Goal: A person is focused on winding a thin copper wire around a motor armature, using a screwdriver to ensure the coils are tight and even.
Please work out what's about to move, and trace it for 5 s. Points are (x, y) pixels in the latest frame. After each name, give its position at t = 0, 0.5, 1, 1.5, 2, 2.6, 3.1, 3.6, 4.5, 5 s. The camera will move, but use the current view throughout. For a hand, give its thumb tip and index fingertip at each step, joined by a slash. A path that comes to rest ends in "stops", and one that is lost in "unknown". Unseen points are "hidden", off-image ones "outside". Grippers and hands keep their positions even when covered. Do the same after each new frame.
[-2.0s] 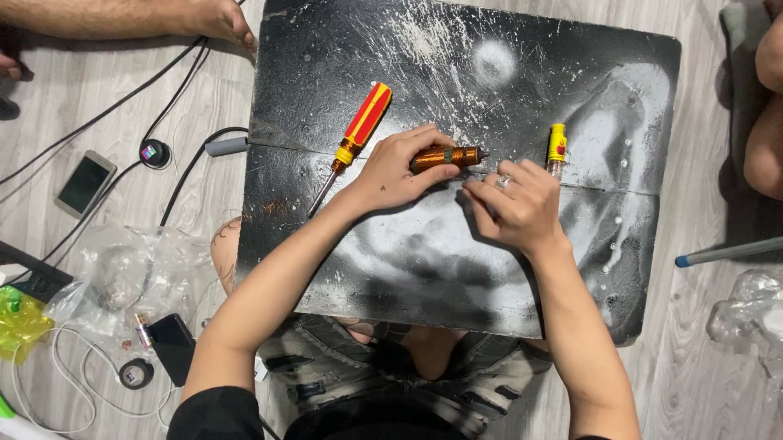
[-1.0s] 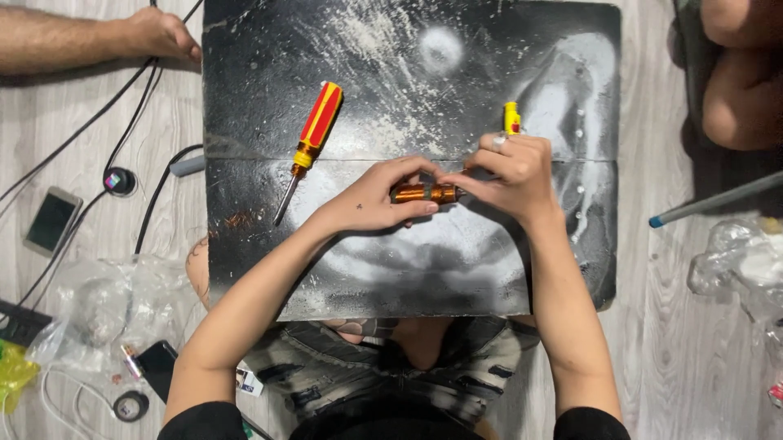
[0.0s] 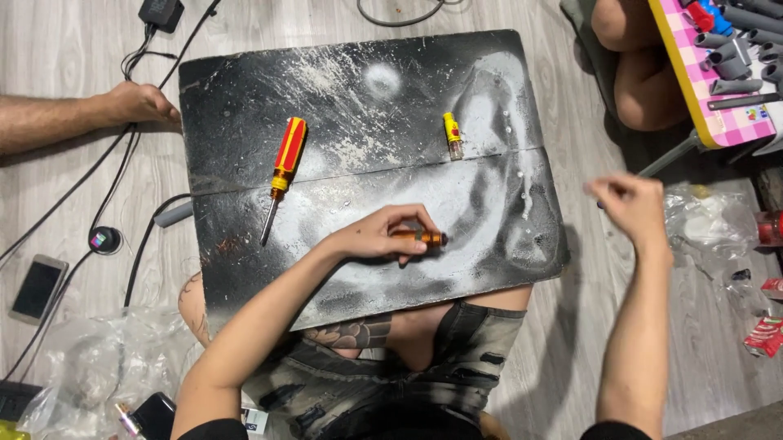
copper-wound motor armature: (414, 238) (389, 193) (372, 169) (361, 170) (379, 191) (367, 169) (381, 191) (372, 174) (366, 180) (375, 172)
left hand: (425, 251)/(432, 240) (402, 203)/(407, 188) (378, 173)/(379, 163) (378, 176)/(369, 155) (381, 195)/(384, 175) (372, 173)/(373, 157) (388, 194)/(388, 180) (387, 183)/(375, 166) outside/(515, 429) (406, 204)/(428, 177)
right hand: (590, 185)/(593, 185) (534, 216)/(563, 167) (396, 163)/(396, 158) (387, 181)/(381, 181) (390, 162)/(393, 164) (385, 179)/(389, 183) (393, 155)/(396, 158) (387, 175)/(391, 174) (390, 180)/(395, 169) (410, 181)/(419, 177)

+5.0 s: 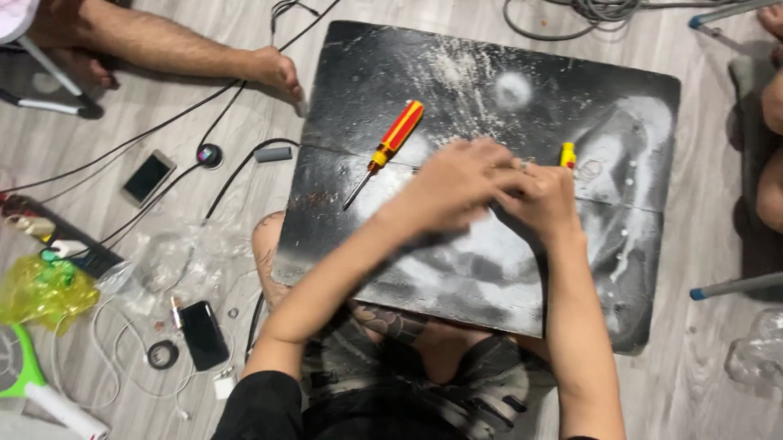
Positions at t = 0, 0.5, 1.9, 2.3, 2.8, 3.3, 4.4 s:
copper-wound motor armature: (466, 165) (478, 160) (477, 176) (481, 185) (469, 160) (478, 192) (460, 143)
left hand: (487, 205)/(520, 185) (481, 171)/(488, 148) (486, 187)/(492, 165) (486, 195)/(497, 164) (480, 171)/(489, 147) (488, 201)/(494, 182) (463, 153)/(487, 146)
right hand: (496, 185)/(508, 184) (496, 168)/(492, 169) (504, 172)/(502, 169) (505, 166)/(510, 170) (493, 177)/(493, 185) (504, 167)/(506, 172) (512, 165)/(516, 149)

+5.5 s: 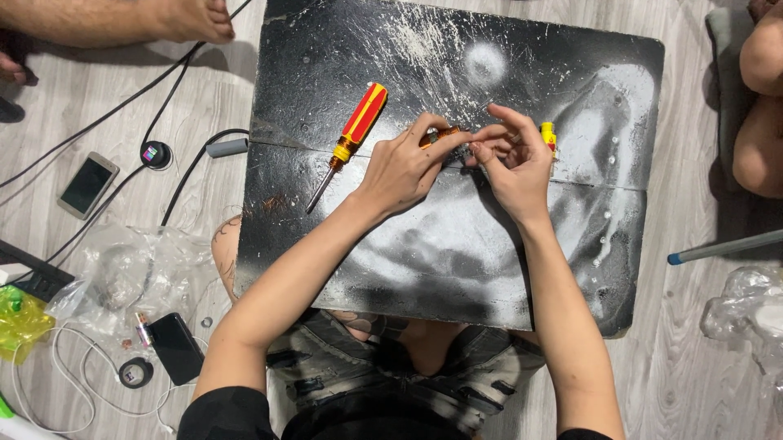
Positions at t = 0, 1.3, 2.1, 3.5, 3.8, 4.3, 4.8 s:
left hand: (443, 148)/(470, 137) (455, 160)/(476, 143) (442, 149)/(468, 133) (446, 166)/(467, 161) (447, 162)/(463, 158) (444, 158)/(463, 146) (440, 141)/(460, 120)
right hand: (472, 144)/(492, 104) (482, 145)/(499, 109) (513, 138)/(539, 101) (635, 348)/(673, 332) (621, 371)/(639, 364) (535, 189)/(537, 175) (460, 144)/(468, 127)

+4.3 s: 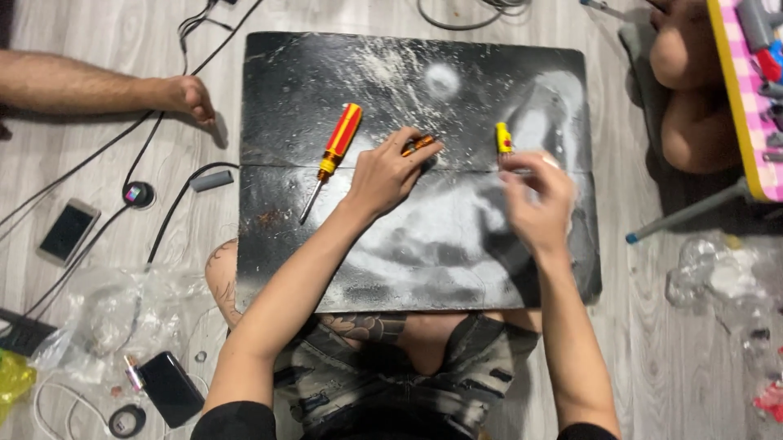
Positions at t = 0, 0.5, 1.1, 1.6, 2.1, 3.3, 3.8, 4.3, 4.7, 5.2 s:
copper-wound motor armature: (416, 145) (407, 133) (407, 146) (420, 173) (431, 165) (429, 156) (423, 145) (425, 153) (421, 142) (430, 154)
left hand: (422, 161)/(439, 148) (417, 146)/(433, 126) (421, 153)/(421, 127) (427, 177)/(428, 159) (434, 169)/(437, 153) (432, 161)/(434, 139) (429, 158)/(427, 130) (428, 153)/(427, 141) (427, 151)/(426, 127) (431, 149)/(433, 142)
right hand: (506, 177)/(506, 165) (435, 148)/(440, 132) (432, 158)/(425, 151) (435, 151)/(431, 149) (445, 141)/(451, 145) (449, 139)/(447, 141) (445, 155)/(441, 155) (446, 145)/(449, 149) (441, 157)/(437, 158) (449, 134)/(447, 138)

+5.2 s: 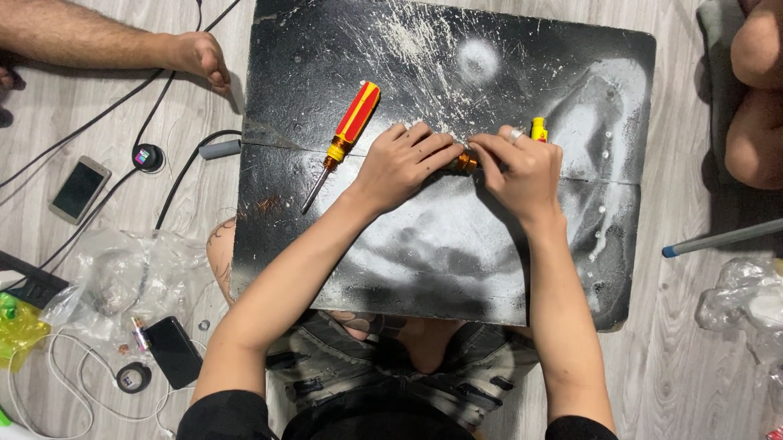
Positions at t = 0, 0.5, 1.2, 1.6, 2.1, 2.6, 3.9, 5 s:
copper-wound motor armature: (450, 160) (434, 135) (443, 157) (437, 153) (435, 150) (429, 148) (436, 153) (440, 156)
left hand: (452, 155)/(455, 147) (439, 146)/(438, 121) (455, 171)/(458, 143) (452, 164)/(448, 143) (449, 154)/(446, 141) (448, 156)/(446, 136) (449, 155)/(448, 144) (453, 157)/(451, 147)
right hand: (475, 140)/(471, 143) (454, 153)/(447, 156) (472, 144)/(468, 146) (472, 146)/(471, 151) (470, 151)/(469, 157) (461, 155)/(451, 152) (470, 150)/(466, 154) (469, 151)/(469, 156)

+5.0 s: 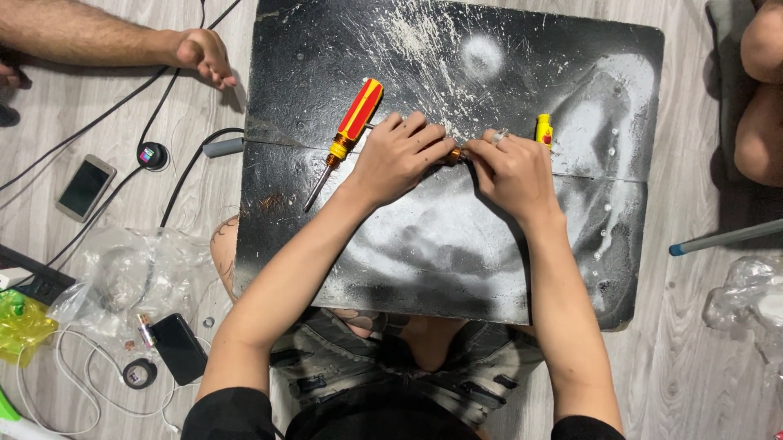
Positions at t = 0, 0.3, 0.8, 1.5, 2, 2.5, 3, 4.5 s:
copper-wound motor armature: (440, 153) (437, 148) (430, 150) (420, 155) (420, 154) (428, 151) (426, 152) (432, 169)
left hand: (453, 153)/(451, 143) (448, 151)/(446, 138) (451, 159)/(446, 138) (442, 161)/(440, 151) (445, 161)/(442, 152) (447, 153)/(443, 142) (448, 157)/(443, 145) (432, 175)/(444, 154)
right hand: (470, 147)/(469, 152) (464, 149)/(467, 152) (463, 150)/(466, 157) (458, 165)/(459, 171) (457, 162)/(465, 177) (466, 150)/(463, 148) (465, 148)/(462, 147) (465, 176)/(465, 169)

